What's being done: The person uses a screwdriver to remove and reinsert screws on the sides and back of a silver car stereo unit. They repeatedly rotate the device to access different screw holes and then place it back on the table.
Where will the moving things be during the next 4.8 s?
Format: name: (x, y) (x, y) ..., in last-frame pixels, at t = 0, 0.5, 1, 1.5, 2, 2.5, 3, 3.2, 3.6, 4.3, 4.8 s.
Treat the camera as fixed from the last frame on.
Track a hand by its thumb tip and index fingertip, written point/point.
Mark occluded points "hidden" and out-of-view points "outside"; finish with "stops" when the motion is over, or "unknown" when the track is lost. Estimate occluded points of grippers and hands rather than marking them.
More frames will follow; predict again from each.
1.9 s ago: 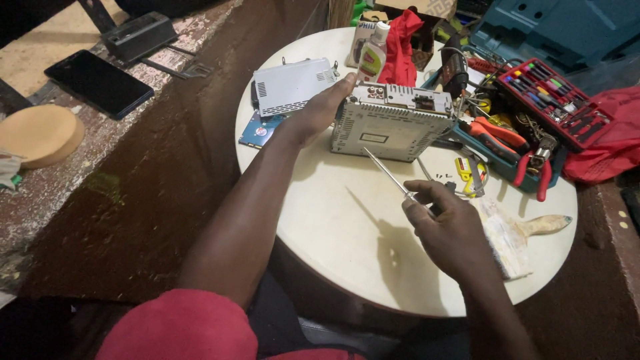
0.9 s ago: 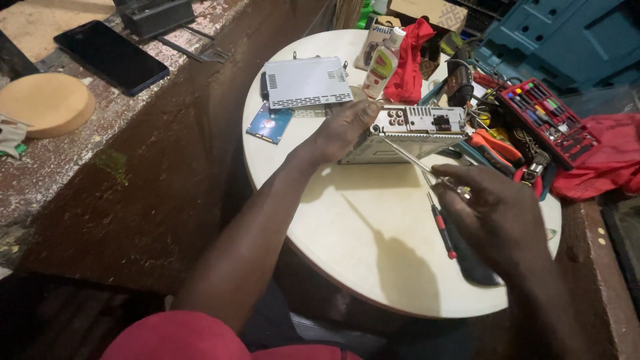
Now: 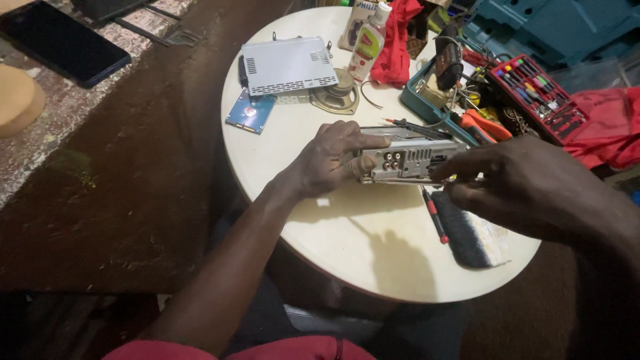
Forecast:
silver car stereo unit: (410, 158) (409, 154) (403, 153) (399, 161) (390, 170) (397, 175) (400, 174) (405, 172) (408, 148) (356, 118) (369, 123)
long clear-handled screwdriver: (430, 181) (417, 184) (408, 183) (480, 197) (430, 158) (432, 162) (429, 157) (432, 155) (438, 165) (397, 197) (395, 201)
left hand: (371, 162)/(385, 146) (365, 152)/(382, 136) (360, 148)/(381, 133) (371, 169)/(383, 153) (415, 145)/(419, 141) (399, 154)/(432, 141) (397, 169)/(430, 150) (401, 166)/(433, 149) (380, 149)/(415, 126) (289, 120)/(302, 111) (305, 128)/(322, 118)
right hand: (456, 190)/(433, 181) (440, 203)/(424, 180) (435, 201)/(424, 193) (501, 216)/(487, 190) (412, 187)/(424, 156) (418, 185)/(418, 156) (418, 181)/(421, 151) (418, 181)/(423, 151) (431, 182)/(438, 160) (398, 217)/(402, 200) (395, 216)/(396, 200)

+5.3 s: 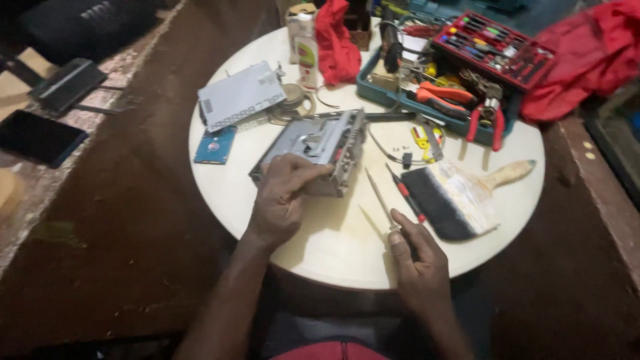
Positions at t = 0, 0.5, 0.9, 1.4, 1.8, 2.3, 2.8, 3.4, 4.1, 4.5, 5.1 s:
silver car stereo unit: (315, 148) (312, 133) (304, 132) (310, 135) (312, 141) (313, 145) (327, 151) (335, 151) stops
long clear-handled screwdriver: (388, 215) (384, 228) (381, 229) (381, 231) (357, 202) (379, 219) stops
small red and black screwdriver: (405, 193) (405, 193) (405, 193) (405, 193) (405, 193) (402, 192) (400, 200) (388, 201) stops
left hand: (294, 195)/(329, 166) (266, 179)/(276, 164) (256, 175)/(263, 158) (262, 178)/(272, 164) (268, 185)/(280, 170) (291, 191)/(314, 183) (324, 200)/(329, 197) (339, 197)/(340, 183) stops
right hand: (395, 237)/(395, 213) (390, 244)/(387, 222) (389, 248)/(387, 227) (387, 248)/(384, 227) (367, 219)/(361, 214) (396, 205)/(411, 202) (406, 209)/(399, 193) (392, 203)/(385, 195) (390, 201)/(382, 195) stops

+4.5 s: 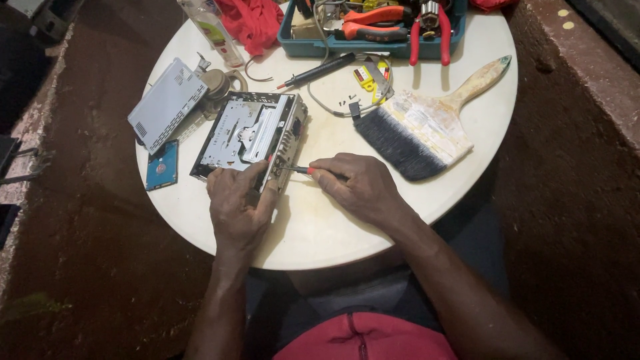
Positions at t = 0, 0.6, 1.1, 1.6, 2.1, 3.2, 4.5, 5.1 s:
small red and black screwdriver: (313, 171) (312, 171) (305, 168) (312, 168) (310, 164) (310, 164) (323, 160) (300, 161)
left hand: (270, 182)/(264, 164) (272, 182)/(265, 165) (269, 183)/(268, 168) (270, 179)/(267, 163) (266, 191)/(269, 163) (271, 192)/(268, 177) (266, 190)/(268, 162) (266, 190)/(258, 164)
right hand: (315, 171)/(309, 167) (313, 171)/(306, 166) (313, 163)/(309, 175) (307, 176)/(306, 152) (311, 162)/(315, 168) (307, 167)/(310, 152) (309, 164)/(308, 150) (279, 177)/(287, 170)

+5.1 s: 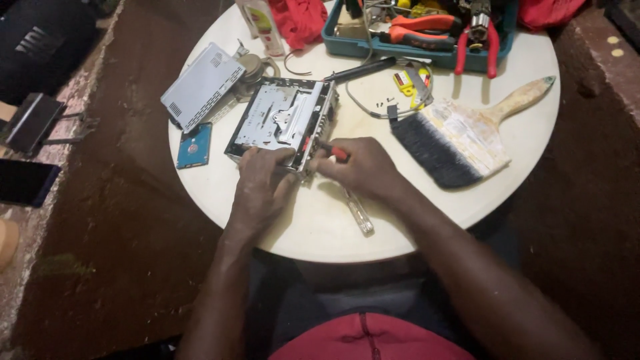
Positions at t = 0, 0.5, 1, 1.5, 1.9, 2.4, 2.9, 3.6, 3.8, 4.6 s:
silver car stereo unit: (283, 122) (280, 117) (264, 113) (260, 114) (259, 116) (252, 117) (248, 118) (249, 120) (248, 119) (252, 114)
long clear-handled screwdriver: (353, 204) (353, 204) (353, 204) (353, 204) (353, 204) (353, 204) (350, 126) (346, 131) stops
small red and black screwdriver: (338, 153) (323, 163) (323, 157) (327, 157) (330, 161) (321, 165) (344, 153) (318, 162) stops
left hand: (294, 179)/(291, 153) (296, 174)/(289, 155) (289, 167)/(281, 152) (284, 167)/(276, 152) (282, 168)/(275, 157) (282, 169)/(277, 165) (277, 165)/(283, 158) (282, 167)/(280, 158) (282, 167)/(279, 157) (289, 165)/(291, 151)
right hand: (313, 167)/(319, 162) (304, 177)/(316, 170) (303, 172)/(313, 168) (305, 167)/(315, 161) (313, 172)/(316, 157) (293, 191)/(310, 169) (321, 164)/(327, 150) (305, 171)/(311, 167) (306, 168)/(312, 170) (294, 168)/(302, 164)

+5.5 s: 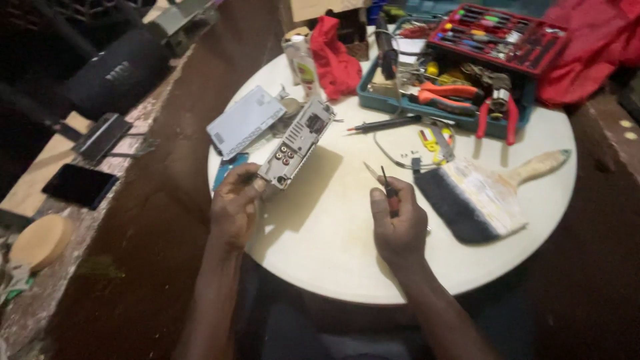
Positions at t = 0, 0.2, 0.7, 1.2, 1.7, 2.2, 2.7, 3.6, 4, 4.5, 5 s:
silver car stereo unit: (296, 143) (286, 151) (280, 160) (280, 156) (295, 159) (303, 159) (298, 157) stops
small red and black screwdriver: (391, 197) (380, 188) (360, 198) (325, 184) (319, 174) (318, 173) (311, 166) (320, 168) (329, 170) (344, 174) (338, 176)
left hand: (266, 181)/(262, 167) (245, 177)/(248, 163) (223, 178)/(229, 171) (231, 181)/(238, 170) (257, 187)/(262, 176) (266, 188)/(268, 179) (263, 183)/(264, 173) (275, 188)/(278, 178) (280, 190)/(283, 181) (287, 193)/(290, 185) (290, 193)/(293, 185)
right hand: (380, 193)/(384, 184) (378, 200)/(384, 191) (359, 206)/(359, 191) (331, 196)/(324, 173) (319, 177)/(318, 170) (322, 166)/(334, 184) (313, 162)/(336, 171) (326, 171)/(332, 166) (335, 168)/(341, 168) (336, 179)/(350, 169) (341, 174)/(356, 183)

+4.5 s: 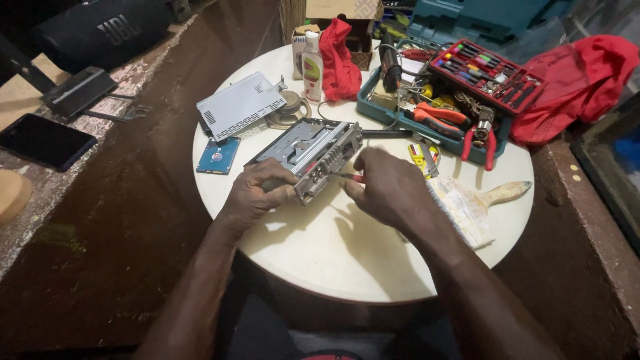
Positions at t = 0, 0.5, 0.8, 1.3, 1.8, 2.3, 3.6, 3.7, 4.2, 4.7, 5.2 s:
silver car stereo unit: (306, 157) (306, 157) (307, 156) (308, 154) (309, 157) (311, 156) (306, 159) (307, 160) (320, 159) stops
small red and black screwdriver: (355, 178) (348, 180) (349, 181) (358, 195) (349, 193) (353, 193) (325, 204) (331, 203) (383, 187) stops
left hand: (294, 190)/(298, 182) (296, 190)/(300, 182) (305, 197)/(307, 189) (312, 205)/(315, 200) (313, 209)/(319, 204) (313, 208)/(319, 205) (307, 209)/(310, 209) (309, 210)/(314, 208) (324, 210)/(323, 208) (302, 206)/(304, 199) (301, 204)/(300, 197)
right hand: (349, 182)/(360, 174) (353, 178)/(362, 188) (354, 180)/(363, 185) (349, 200)/(357, 193) (353, 192)/(356, 201) (349, 199)/(355, 194) (325, 202)/(313, 205) (329, 203)/(320, 198) (377, 186)/(368, 170) (368, 179)/(368, 168) (367, 186)/(367, 176)

